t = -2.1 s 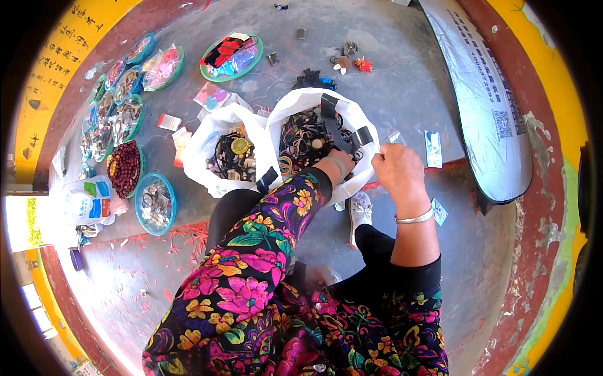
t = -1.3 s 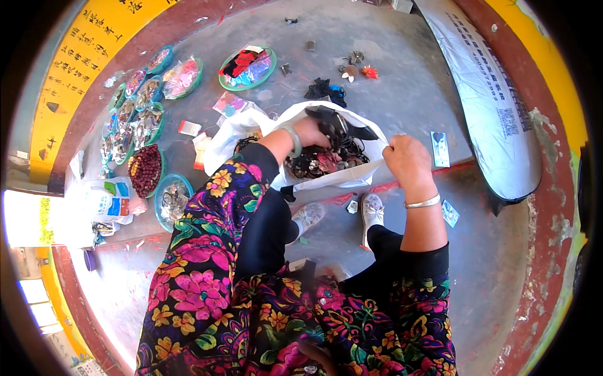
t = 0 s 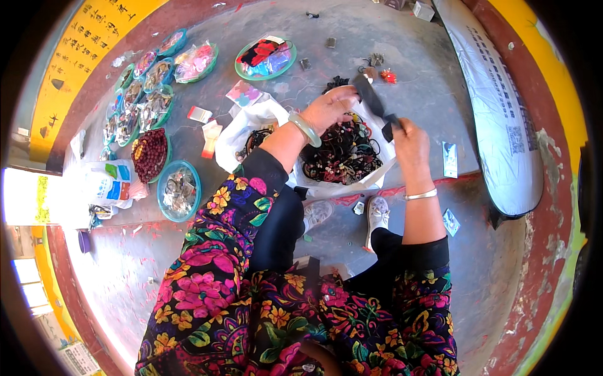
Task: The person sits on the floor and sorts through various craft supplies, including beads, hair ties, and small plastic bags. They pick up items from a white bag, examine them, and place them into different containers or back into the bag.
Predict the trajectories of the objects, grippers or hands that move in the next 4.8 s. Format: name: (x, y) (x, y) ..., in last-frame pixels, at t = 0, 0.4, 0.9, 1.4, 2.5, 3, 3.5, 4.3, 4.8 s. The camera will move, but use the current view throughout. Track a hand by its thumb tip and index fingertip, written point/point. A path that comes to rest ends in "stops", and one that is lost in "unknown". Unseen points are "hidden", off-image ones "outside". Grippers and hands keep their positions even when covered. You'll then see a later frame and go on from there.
small white display card: hidden hidden hidden hidden hidden (353, 142) (353, 128) (431, 188) (431, 188)
left hand: (352, 98)/(356, 89) (342, 108)/(343, 104) (349, 106)/(340, 111) (328, 144)/(325, 138) (329, 127)/(333, 130) (333, 121)/(335, 142) (336, 139)/(337, 139) (309, 142)/(315, 136) (320, 149)/(324, 132)
right hand: (393, 128)/(394, 128) (401, 124)/(396, 124) (378, 129)/(389, 108) (382, 128)/(381, 130) (374, 129)/(378, 116) (372, 131)/(369, 118) (379, 129)/(376, 116) (372, 144)/(363, 137) (378, 143)/(375, 139)

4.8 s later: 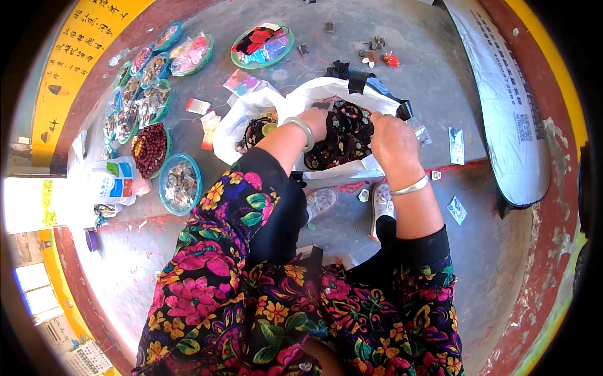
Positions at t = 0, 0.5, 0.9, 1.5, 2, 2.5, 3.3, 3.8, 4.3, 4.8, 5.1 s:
orange and pink beaded bracelet: hidden hidden hidden hidden hidden (351, 117) (341, 121) (347, 122) (343, 119) (348, 117) (288, 108)
small packet of dark hairpins: hidden hidden (334, 120) (333, 38) stops
left hand: (322, 136)/(326, 118) (325, 126)/(324, 112) (336, 114)/(342, 112) (352, 127)/(346, 131) (344, 120)/(345, 115) (343, 107)/(347, 110) (325, 114)/(340, 112) (325, 114)/(337, 116) (322, 112)/(332, 108) (335, 110)/(341, 106) (273, 109)/(277, 100)
right hand: (382, 130)/(379, 125) (380, 131)/(376, 126) (386, 132)/(379, 124) (390, 137)/(383, 130) (393, 137)/(390, 135) (388, 136)/(385, 135) (354, 125)/(352, 124) (365, 113)/(360, 115) (359, 121)/(354, 122) (364, 166)/(367, 167) (363, 162)/(365, 163)

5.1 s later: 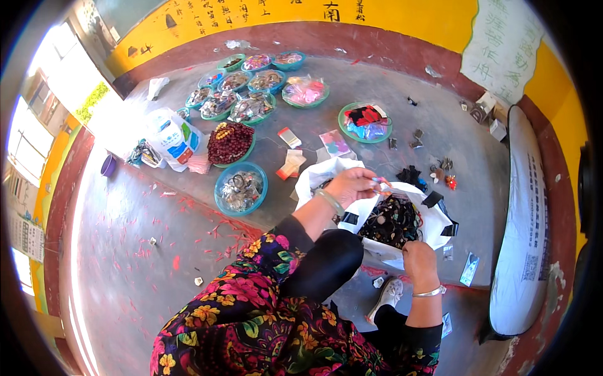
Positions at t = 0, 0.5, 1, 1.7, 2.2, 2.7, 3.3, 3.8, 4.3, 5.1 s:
orange and pink beaded bracelet: (382, 187) (319, 194) (376, 240) (377, 224) (365, 243) (370, 256) (374, 267) (366, 250) (371, 264) (366, 263)
stack of red-edged plastic bags: (292, 164) (292, 164) (292, 164) (292, 164) (292, 164) (292, 164) (292, 164) (295, 160) (297, 161) (294, 179)
left hand: (372, 182)/(376, 177) (308, 189)/(313, 184) (366, 229)/(374, 226) (278, 187)/(279, 191) (294, 202)/(294, 209) (324, 236)/(333, 233) (287, 225)/(287, 227) (300, 169)/(291, 166) (298, 172)/(290, 164) (295, 180)/(294, 179)
right hand: (407, 250)/(407, 252) (403, 242)/(405, 242) (385, 237)/(385, 233) (388, 223)/(384, 217) (372, 246)/(363, 243) (379, 269)/(370, 268) (381, 264)/(372, 261) (372, 255)/(366, 253) (377, 266)/(370, 263) (371, 262)/(363, 261)

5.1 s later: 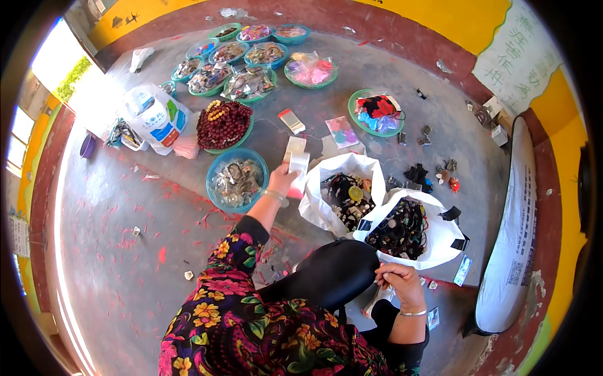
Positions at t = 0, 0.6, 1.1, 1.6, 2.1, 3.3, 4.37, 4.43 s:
orange and pink beaded bracelet: (382, 275) (382, 274) (379, 266) (378, 268) (384, 252) (407, 257) (409, 257) (411, 256)
stack of red-edged plastic bags: (298, 172) (294, 152) (297, 146) (297, 147) (319, 185) (384, 274) (285, 178) (289, 172)
small clear self-seal bag: hidden hidden hidden hidden hidden (383, 266) (397, 252) (400, 249)
left hand: (298, 172)/(297, 170) (288, 161)/(287, 155) (302, 154)/(289, 147) (296, 146)/(287, 143) (322, 179)/(325, 170) (378, 291)/(393, 240) (294, 185)/(289, 168) (295, 177)/(287, 163)
right hand: (386, 275)/(379, 273) (384, 274)/(377, 272) (383, 269)/(376, 268) (382, 270)/(375, 267) (383, 261)/(379, 257) (403, 257)/(403, 258) (428, 249)/(422, 253) (427, 249)/(421, 253)

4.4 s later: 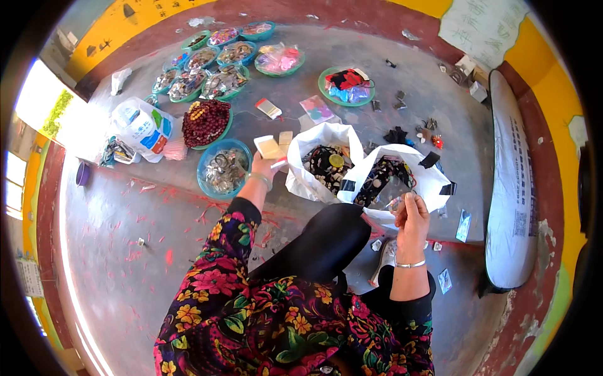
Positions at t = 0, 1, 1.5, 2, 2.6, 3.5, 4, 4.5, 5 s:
orange and pink beaded bracelet: (397, 204) (421, 218) hidden hidden (415, 225) (429, 220) (408, 219) (405, 219) (404, 223)
stack of red-edged plastic bags: (270, 151) (285, 151) stops
small clear self-seal bag: (383, 199) (409, 203) (404, 210) (400, 211) (398, 217) (401, 215) (400, 224) stops
thin red peel-off strip: hidden (412, 193) (409, 201) (403, 203) (403, 205) (403, 207) hidden hidden hidden
left hand: (276, 155)/(268, 145) (403, 200)/(404, 203) (402, 203)/(403, 205) (399, 207)/(402, 207) (391, 211)/(397, 209) (395, 210)/(389, 209) (397, 222)/(391, 218) (396, 222)/(392, 218) (398, 223)/(399, 223)
right hand: (411, 194)/(406, 199) (427, 221)/(422, 212) (410, 217)/(409, 214) (409, 213)/(410, 212) (403, 217)/(405, 213) (431, 218)/(430, 210) (416, 216)/(415, 210) (414, 223)/(413, 217) (414, 226)/(413, 221)

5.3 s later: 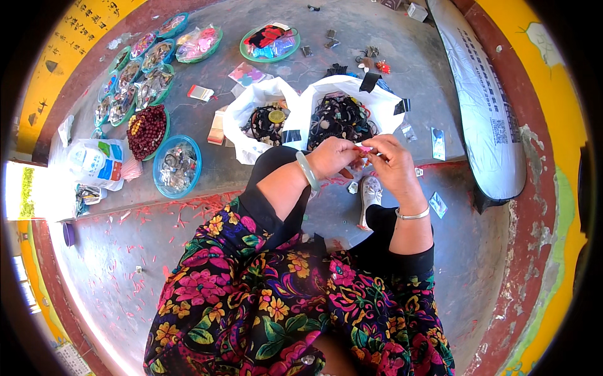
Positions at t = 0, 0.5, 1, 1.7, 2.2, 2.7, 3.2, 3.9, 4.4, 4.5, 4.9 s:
orange and pink beaded bracelet: (360, 158) (359, 160) (360, 155) (361, 157) (360, 159) (359, 160) (358, 162) (353, 158) (353, 159) (348, 161) (371, 216)
small clear self-seal bag: (358, 160) (360, 150) (360, 143) (362, 151) (356, 157) (359, 156) (358, 156) (360, 155) (356, 156) (350, 157) (373, 212)
thin red peel-off strip: hidden (361, 135) (361, 127) (362, 139) (371, 139) (381, 140) (392, 141) hidden hidden hidden hidden
left hand: (360, 152)/(363, 160) (352, 135)/(364, 143) (354, 136)/(360, 140) (357, 142)/(366, 147) (355, 152)/(364, 153) (355, 153)/(362, 154) (345, 135)/(356, 139) (344, 132)/(354, 136) (344, 133)/(355, 137) (340, 133)/(351, 138) (359, 188)/(371, 193)
right hand: (372, 155)/(368, 143) (379, 144)/(378, 135) (373, 141)/(368, 143) (372, 139)/(368, 140) (364, 152)/(365, 148) (372, 150)/(374, 150) (408, 141)/(408, 137) (386, 168)/(380, 152) (451, 225)/(452, 222) (454, 241)/(454, 237) (420, 226)/(420, 209)

